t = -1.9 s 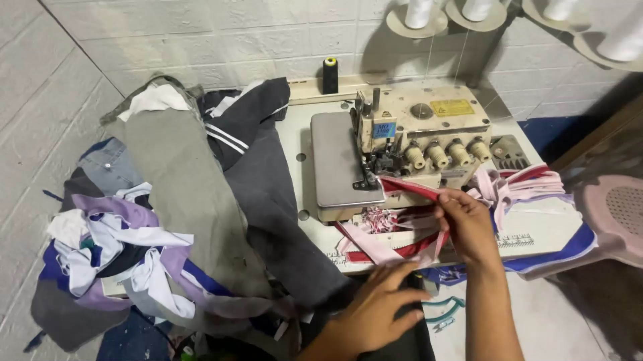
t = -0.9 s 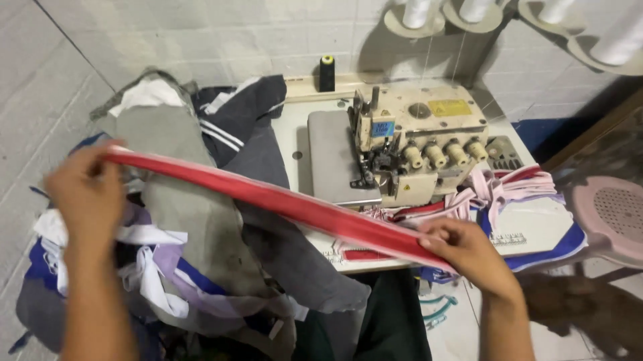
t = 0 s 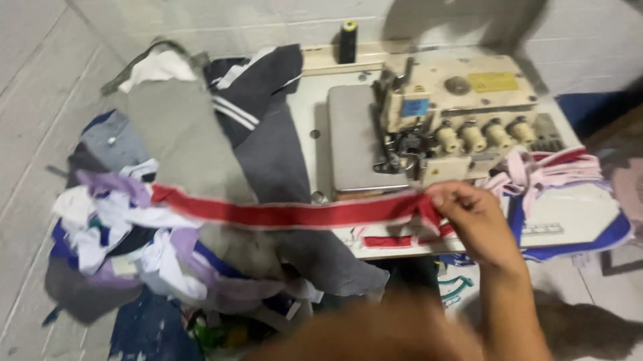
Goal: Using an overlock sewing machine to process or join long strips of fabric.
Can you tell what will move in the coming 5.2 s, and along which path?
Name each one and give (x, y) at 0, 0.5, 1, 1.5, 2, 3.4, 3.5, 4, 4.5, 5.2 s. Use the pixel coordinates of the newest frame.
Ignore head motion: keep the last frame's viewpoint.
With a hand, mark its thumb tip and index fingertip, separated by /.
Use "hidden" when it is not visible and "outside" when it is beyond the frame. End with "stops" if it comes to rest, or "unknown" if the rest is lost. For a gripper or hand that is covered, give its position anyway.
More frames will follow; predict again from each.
red fabric strip with pink edging: (299, 216) (461, 252) (423, 250) (426, 238) (405, 234) (418, 222) (417, 224) (413, 225) (419, 241) (392, 233)
left hand: (427, 273)/(432, 194) (331, 249)/(340, 222) (427, 259)/(422, 255) (405, 230)/(411, 228) (403, 228)/(413, 224) (405, 216)/(411, 206) (407, 216)/(420, 206) (393, 201)/(406, 201) (405, 211)/(407, 203) (397, 203)/(406, 192)
right hand: (434, 198)/(429, 189) (607, 272)/(604, 263) (429, 289)/(457, 239) (428, 250)/(441, 241) (412, 243)/(414, 233) (402, 226)/(425, 195) (405, 226)/(426, 202) (425, 214)/(417, 219) (421, 232)/(424, 237) (384, 266)/(399, 253)

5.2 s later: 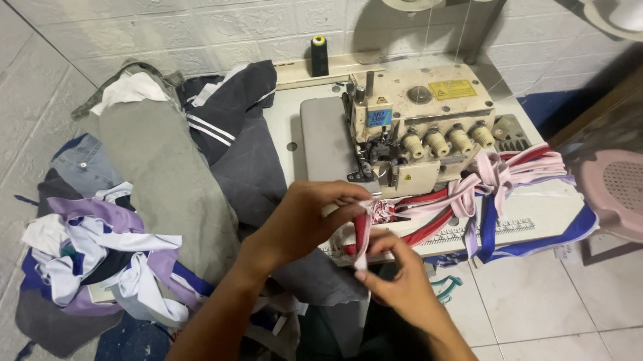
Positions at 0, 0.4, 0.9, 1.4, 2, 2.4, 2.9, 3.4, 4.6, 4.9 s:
red fabric strip with pink edging: (362, 239) (373, 252) (378, 259) (368, 234) (372, 230) (371, 229) (372, 225) (372, 227) (377, 242) (379, 246)
left hand: (361, 210)/(370, 198) (382, 224)/(394, 226) (381, 243)/(379, 233) (372, 191)/(369, 186) (363, 185)/(361, 184) (367, 183)/(363, 183) (365, 180)/(358, 177) (361, 179)/(356, 176) (374, 255)/(363, 237) (378, 273)/(376, 266)
right hand: (358, 272)/(372, 257) (379, 236)/(384, 220) (386, 235)/(394, 240) (373, 210)/(367, 212) (378, 202)/(369, 208) (377, 204)/(368, 210) (377, 198)/(369, 204) (376, 198)/(368, 204) (378, 301)/(386, 308) (376, 341)/(390, 350)

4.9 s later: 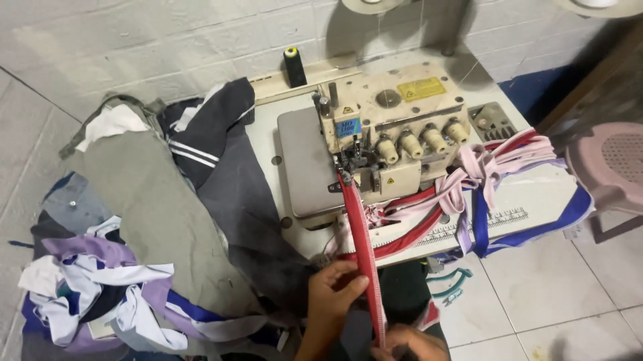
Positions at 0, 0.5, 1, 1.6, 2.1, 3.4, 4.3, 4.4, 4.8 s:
red fabric strip with pink edging: (364, 251) (346, 259) (354, 255) (358, 260) (373, 248) (355, 244) (360, 233) stops
left hand: (365, 278)/(363, 271) (336, 262)/(348, 274) (349, 276)/(353, 272) (348, 216)/(351, 218) (370, 246)/(373, 260) (349, 251)/(348, 230) (373, 299)/(376, 290) (371, 297)/(375, 286) (379, 304)/(381, 299)
right hand: (367, 348)/(381, 356) (377, 288)/(374, 280) (348, 248)/(361, 260) (353, 251)/(355, 257) (377, 267)/(368, 278) (375, 290)/(372, 284) (364, 263)/(354, 271) (362, 260)/(353, 271) (363, 269)/(359, 273)

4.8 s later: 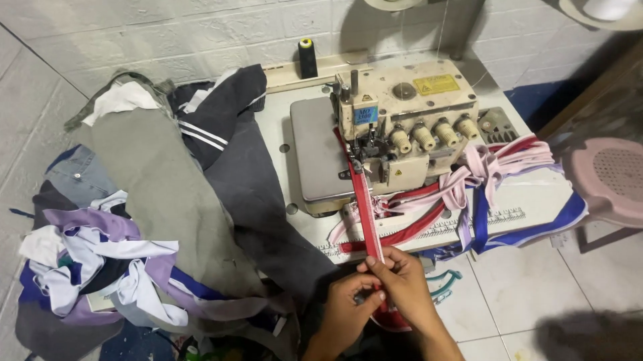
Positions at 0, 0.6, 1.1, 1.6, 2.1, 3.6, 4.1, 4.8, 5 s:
red fabric strip with pink edging: (368, 223) (367, 217) (368, 210) (365, 205) (363, 208) (362, 195) (362, 194) (361, 186) (363, 189)
left hand: (382, 293)/(384, 287) (377, 289)/(381, 285) (382, 292)/(386, 281) (378, 288)/(380, 275) (376, 275)/(371, 270) (383, 280)/(385, 281) (386, 290)/(371, 293) (364, 270)/(362, 270) (368, 265)/(368, 264)
right hand: (368, 258)/(364, 261) (368, 253)/(362, 261) (374, 248)/(366, 255) (371, 242)/(363, 249) (383, 247)/(383, 230) (378, 250)/(370, 240) (370, 255)/(363, 262) (375, 236)/(366, 248) (381, 245)/(372, 256)

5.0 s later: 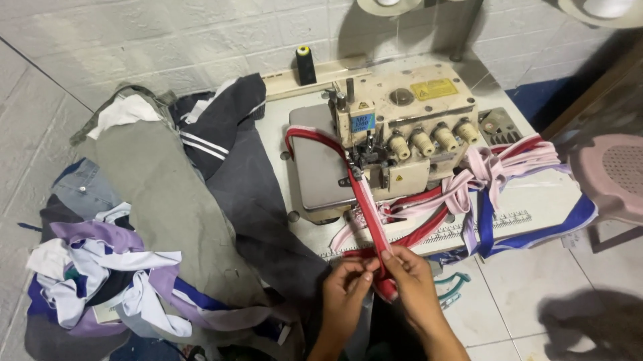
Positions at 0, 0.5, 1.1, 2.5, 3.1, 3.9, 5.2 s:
left hand: (369, 272)/(369, 272) (380, 245)/(384, 250) (381, 261)/(366, 262) (326, 120)/(325, 116) (326, 115)/(325, 105) (316, 93)/(314, 101) (384, 291)/(369, 291)
right hand: (381, 252)/(373, 264) (388, 278)/(383, 267) (370, 230)/(362, 237) (384, 238)/(386, 216) (376, 229)/(372, 247) (366, 250)/(356, 256) (367, 256)/(365, 264)

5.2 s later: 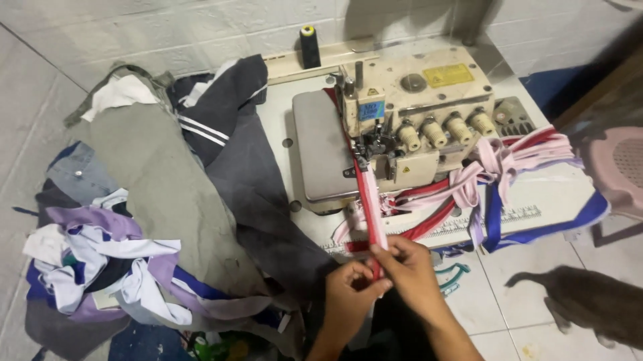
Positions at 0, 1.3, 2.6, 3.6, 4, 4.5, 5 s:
red fabric strip with pink edging: (367, 191) (368, 188) (369, 192) (365, 185) (366, 182) (364, 177) (356, 170)
left hand: (388, 283)/(373, 282) (374, 277)/(370, 282) (382, 247)/(383, 254) (365, 236)/(363, 230) (367, 237)/(365, 229) (369, 236)/(367, 230) (354, 230)/(357, 226)
right hand: (373, 248)/(370, 255) (380, 243)/(375, 263) (380, 269)/(381, 290) (376, 226)/(372, 244) (377, 224)/(372, 240) (377, 220)/(376, 242) (387, 211)/(381, 213)

